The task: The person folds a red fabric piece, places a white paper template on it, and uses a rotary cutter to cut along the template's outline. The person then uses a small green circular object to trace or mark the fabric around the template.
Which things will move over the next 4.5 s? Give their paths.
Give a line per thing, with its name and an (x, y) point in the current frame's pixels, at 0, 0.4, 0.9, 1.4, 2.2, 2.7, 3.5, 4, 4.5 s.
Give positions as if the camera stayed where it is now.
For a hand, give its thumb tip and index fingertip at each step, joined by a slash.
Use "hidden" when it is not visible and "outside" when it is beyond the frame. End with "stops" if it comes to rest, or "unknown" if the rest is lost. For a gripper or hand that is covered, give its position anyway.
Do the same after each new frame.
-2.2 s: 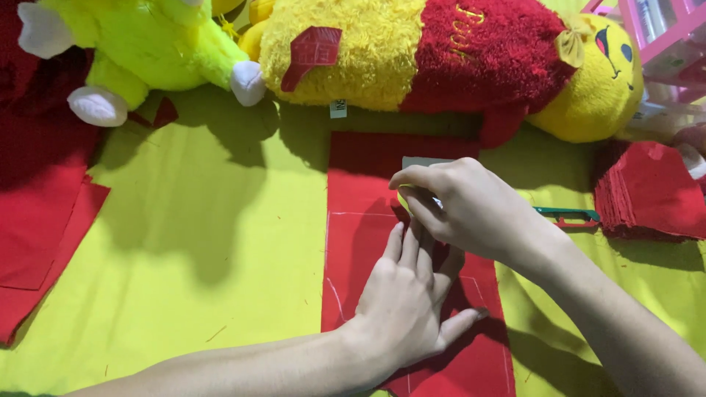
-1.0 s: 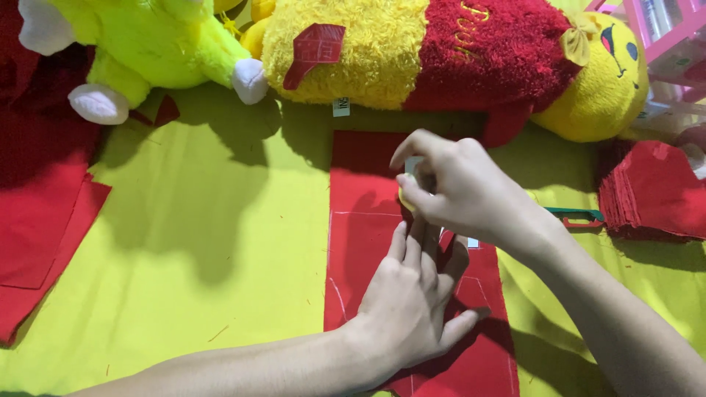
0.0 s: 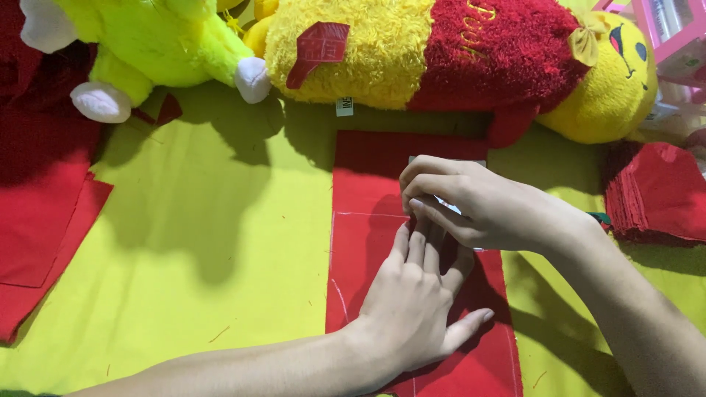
small round green tailor's chalk: hidden hidden hidden (450, 161) (457, 147) (452, 150) (425, 143) (421, 162) (417, 182)
left hand: (490, 314)/(454, 254) (490, 313)/(464, 240) (490, 314)/(461, 244) (495, 306)/(468, 231) (483, 275)/(453, 198) (483, 276)/(452, 193) (479, 276)/(446, 205) (478, 273)/(446, 195) (475, 275)/(438, 213)
right hand: (410, 207)/(410, 210) (403, 202)/(406, 204) (403, 166)/(402, 169) (450, 159)/(447, 160) (462, 146)/(452, 142) (457, 151)/(449, 145) (428, 138)/(420, 131) (412, 171)/(408, 167) (409, 173)/(404, 168)

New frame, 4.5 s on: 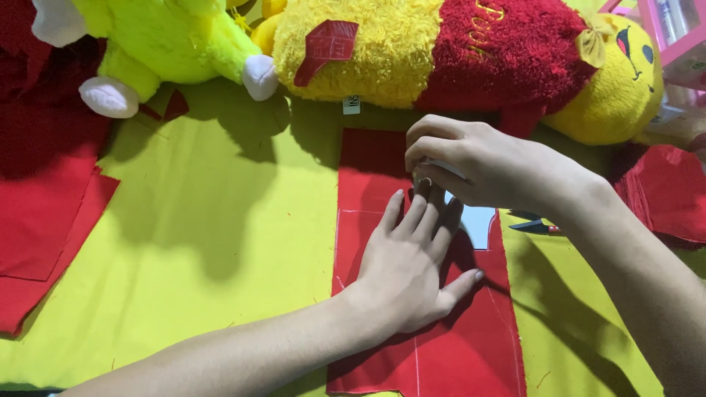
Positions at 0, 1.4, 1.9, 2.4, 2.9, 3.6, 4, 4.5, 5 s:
small round green tailor's chalk: (425, 180) (417, 146) (461, 144) (454, 149) (517, 149) (496, 153) (506, 153) (511, 156) (509, 161)
left hand: (481, 274)/(445, 212) (485, 271)/(451, 199) (483, 272)/(459, 191) stops
right hand: (417, 171)/(412, 166) (416, 142)/(411, 143) (462, 138)/(462, 132) (458, 141)/(454, 139) (520, 146)/(517, 136) (495, 149)/(494, 139) (509, 151)/(506, 140) (517, 146)/(515, 146) (509, 153)/(513, 164)

